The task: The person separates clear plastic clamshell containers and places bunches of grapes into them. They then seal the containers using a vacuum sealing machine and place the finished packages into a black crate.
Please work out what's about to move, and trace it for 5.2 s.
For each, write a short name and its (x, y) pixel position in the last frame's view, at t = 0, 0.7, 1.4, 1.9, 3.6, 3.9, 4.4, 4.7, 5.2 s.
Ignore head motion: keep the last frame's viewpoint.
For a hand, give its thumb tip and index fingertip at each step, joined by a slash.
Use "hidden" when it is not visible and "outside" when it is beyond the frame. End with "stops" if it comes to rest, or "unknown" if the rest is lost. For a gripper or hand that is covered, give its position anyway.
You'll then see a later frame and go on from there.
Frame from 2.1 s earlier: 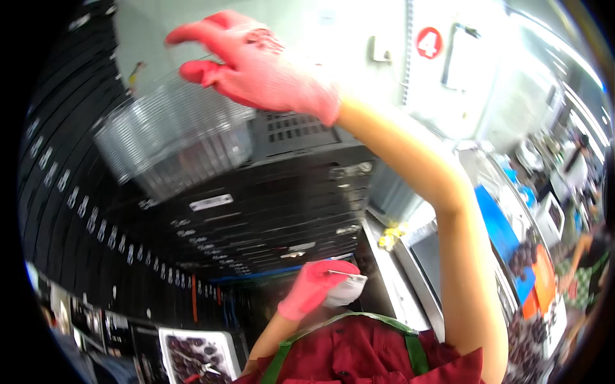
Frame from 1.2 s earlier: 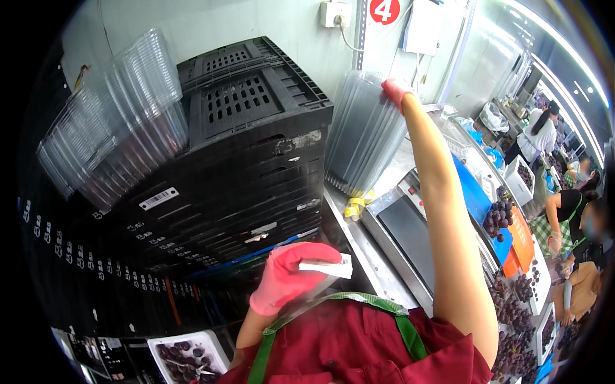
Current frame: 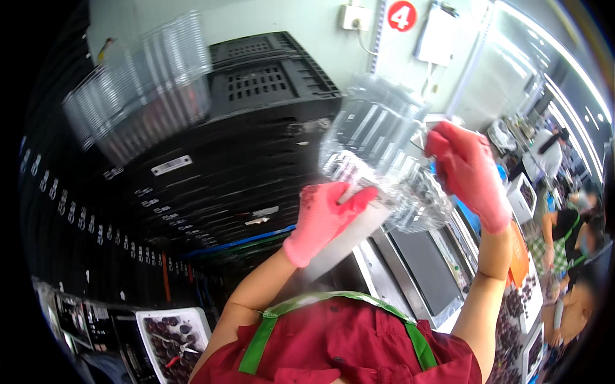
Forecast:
white strip of sticker labels: (350, 235) (280, 253) (304, 229) (321, 208) (338, 222) (293, 241) (307, 248) (311, 257) (317, 246)
clear plastic clamshell container: (386, 169) (137, 62) hidden hidden hidden hidden hidden hidden hidden
clear plastic clamshell container: hidden hidden (385, 91) (388, 93) outside (122, 46) hidden hidden hidden
clear plastic clamshell container: hidden hidden hidden hidden hidden hidden hidden (397, 102) (389, 92)
left hand: (353, 198)/(349, 192) (269, 248)/(267, 231) (296, 218)/(299, 200) (320, 212)/(323, 190) (335, 213)/(342, 198) (289, 236)/(280, 210) (280, 218)/(285, 217) (287, 224)/(289, 229) (311, 234)/(314, 226)
right hand: (447, 150)/(438, 147) (129, 31)/(131, 29) (388, 92)/(395, 96) (387, 89)/(390, 96) outside (105, 20)/(107, 17) (281, 37)/(284, 25) (386, 97)/(392, 106) (406, 86)/(408, 93)

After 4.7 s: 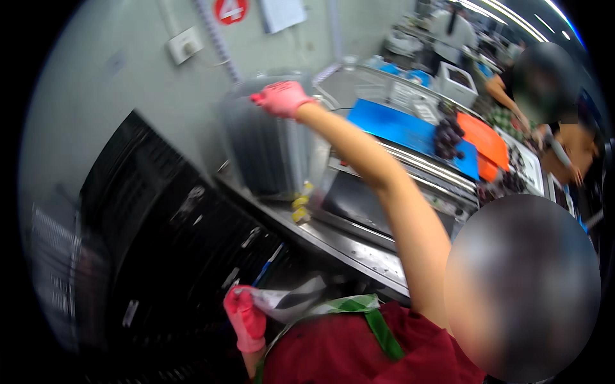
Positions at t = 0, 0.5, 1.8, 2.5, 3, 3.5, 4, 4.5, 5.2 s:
white strip of sticker labels: (286, 301) (280, 296) (266, 275) (269, 304) (278, 304) (245, 281) (254, 293) (277, 309) (310, 258)
clear plastic clamshell container: (269, 94) (256, 91) outside (45, 273) hidden hidden hidden hidden hidden
clear plastic clamshell container: hidden hidden hidden hidden (258, 91) (259, 90) (256, 92) (236, 53) (302, 208)
left hand: (245, 290)/(251, 291) (267, 289)/(265, 279) (267, 268)/(258, 252) (256, 302)/(247, 286) (258, 304)/(256, 286) (227, 271)/(223, 251) (238, 280)/(238, 274) (269, 296)/(265, 285) (300, 226)/(299, 226)
right hand: (254, 99)/(268, 101) (267, 73)/(275, 77) unknown

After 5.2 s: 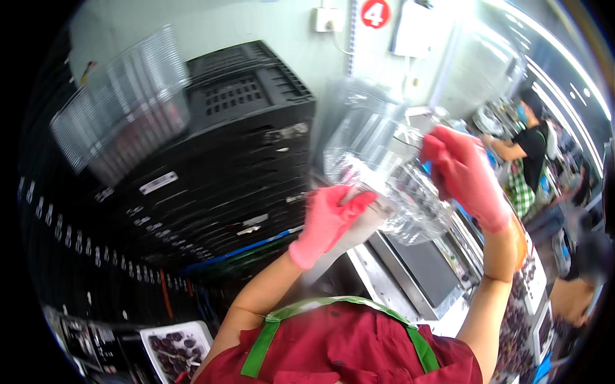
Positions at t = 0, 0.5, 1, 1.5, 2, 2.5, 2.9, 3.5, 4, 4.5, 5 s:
white strip of sticker labels: (354, 230) (285, 244) (263, 249) (270, 208) (344, 228) (385, 222) (377, 222) (391, 228) (386, 226) (337, 227) (275, 258)
clear plastic clamshell container: (386, 180) (89, 36) (129, 29) (342, 52) (421, 141) (424, 191) (437, 182) (438, 182) (433, 183) (497, 81) (98, 63)
left hand: (362, 201)/(361, 201) (279, 236)/(267, 212) (247, 237)/(244, 222) (282, 216)/(259, 172) (345, 188)/(351, 175) (376, 231)/(390, 189) (367, 208)/(383, 194) (398, 193)/(401, 194) (394, 187)/(384, 192) (324, 221)/(331, 207) (266, 254)/(259, 233)

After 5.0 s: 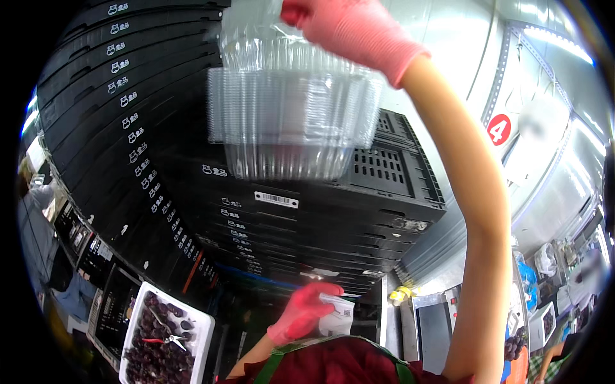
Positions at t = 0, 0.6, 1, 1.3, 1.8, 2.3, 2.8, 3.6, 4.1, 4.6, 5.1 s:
white strip of sticker labels: (336, 316) (386, 295) (406, 301) (388, 309) (367, 325) (397, 310) (441, 331) (375, 312) (343, 320) (362, 318) (366, 334)
clear plastic clamshell container: hidden hidden hidden (474, 212) (471, 220) (514, 247) (476, 306) (555, 123) (294, 80) hidden hidden
left hand: (331, 308)/(335, 289) (390, 282)/(392, 246) (410, 296)/(416, 274) (388, 293)/(387, 297) (380, 292)/(382, 287) (402, 281)/(403, 278) (453, 313)/(451, 314) (382, 293)/(391, 280) (343, 307)/(351, 300) (363, 308)/(367, 303) (376, 322)/(386, 319)
right hand: (316, 12)/(309, 9) (410, 273)/(414, 256) (420, 294)/(422, 291) (468, 209)/(469, 212) (463, 202)/(463, 203) (527, 277)/(527, 269) (510, 309)/(501, 313) (593, 158)/(591, 137) (310, 59)/(301, 48) (467, 212)/(466, 216) (474, 207)/(470, 209)

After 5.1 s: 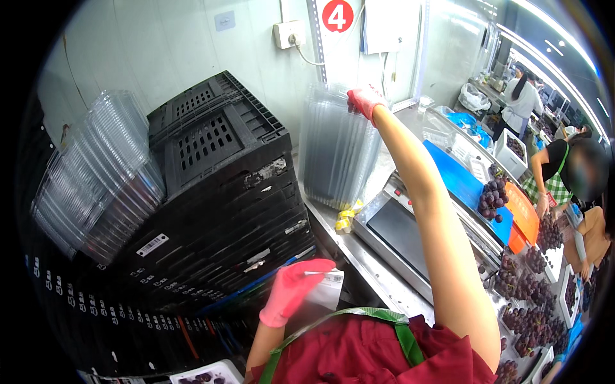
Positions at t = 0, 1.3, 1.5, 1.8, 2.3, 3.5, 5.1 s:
white strip of sticker labels: (321, 294) (385, 265) (378, 261) (358, 262) (289, 268) (319, 294) (314, 267)
clear plastic clamshell container: (344, 100) (407, 198) (399, 197) (383, 200) hidden hidden hidden
clear plastic clamshell container: hidden hidden hidden hidden hidden (344, 104) outside
left hand: (321, 277)/(328, 268) (390, 223)/(390, 229) (378, 229)/(375, 229) (359, 223)/(344, 223) (287, 269)/(274, 248) (314, 282)/(322, 276) (308, 254)/(311, 236)
right hand: (352, 98)/(351, 103) (447, 163)/(448, 191) (441, 167)/(441, 192) (446, 169)/(438, 182) unknown

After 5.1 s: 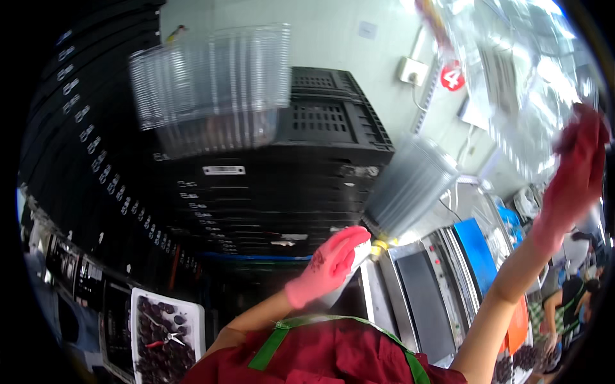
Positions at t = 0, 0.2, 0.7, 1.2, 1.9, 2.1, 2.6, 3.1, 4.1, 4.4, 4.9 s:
white strip of sticker labels: (354, 264) (326, 269) (322, 289) (336, 284) (345, 269) (386, 272) (394, 280) (360, 262) (317, 287) (333, 285) (345, 291)
clear plastic clamshell container: (514, 82) (424, 42) (213, 45) hidden hidden hidden hidden hidden hidden hidden hidden
clear plastic clamshell container: hidden hidden hidden (423, 155) (458, 132) (437, 239) (435, 245) (512, 57) (207, 42) hidden hidden
left hand: (354, 252)/(367, 237) (324, 263)/(317, 230) (318, 276)/(325, 270) (338, 277)/(345, 265) (345, 253)/(343, 258) (385, 252)/(389, 245) (400, 262)/(405, 253) (354, 257)/(365, 240) (315, 274)/(316, 274) (332, 272)/(336, 271) (345, 281)/(351, 279)
right hand: (574, 132)/(567, 111) outside outside (423, 159)/(422, 161) (482, 156)/(475, 156) (480, 220)/(476, 220) (475, 239)/(467, 242) (575, 84)/(563, 55) (418, 149)/(421, 151) (422, 163)/(419, 164) (430, 157)/(431, 158)

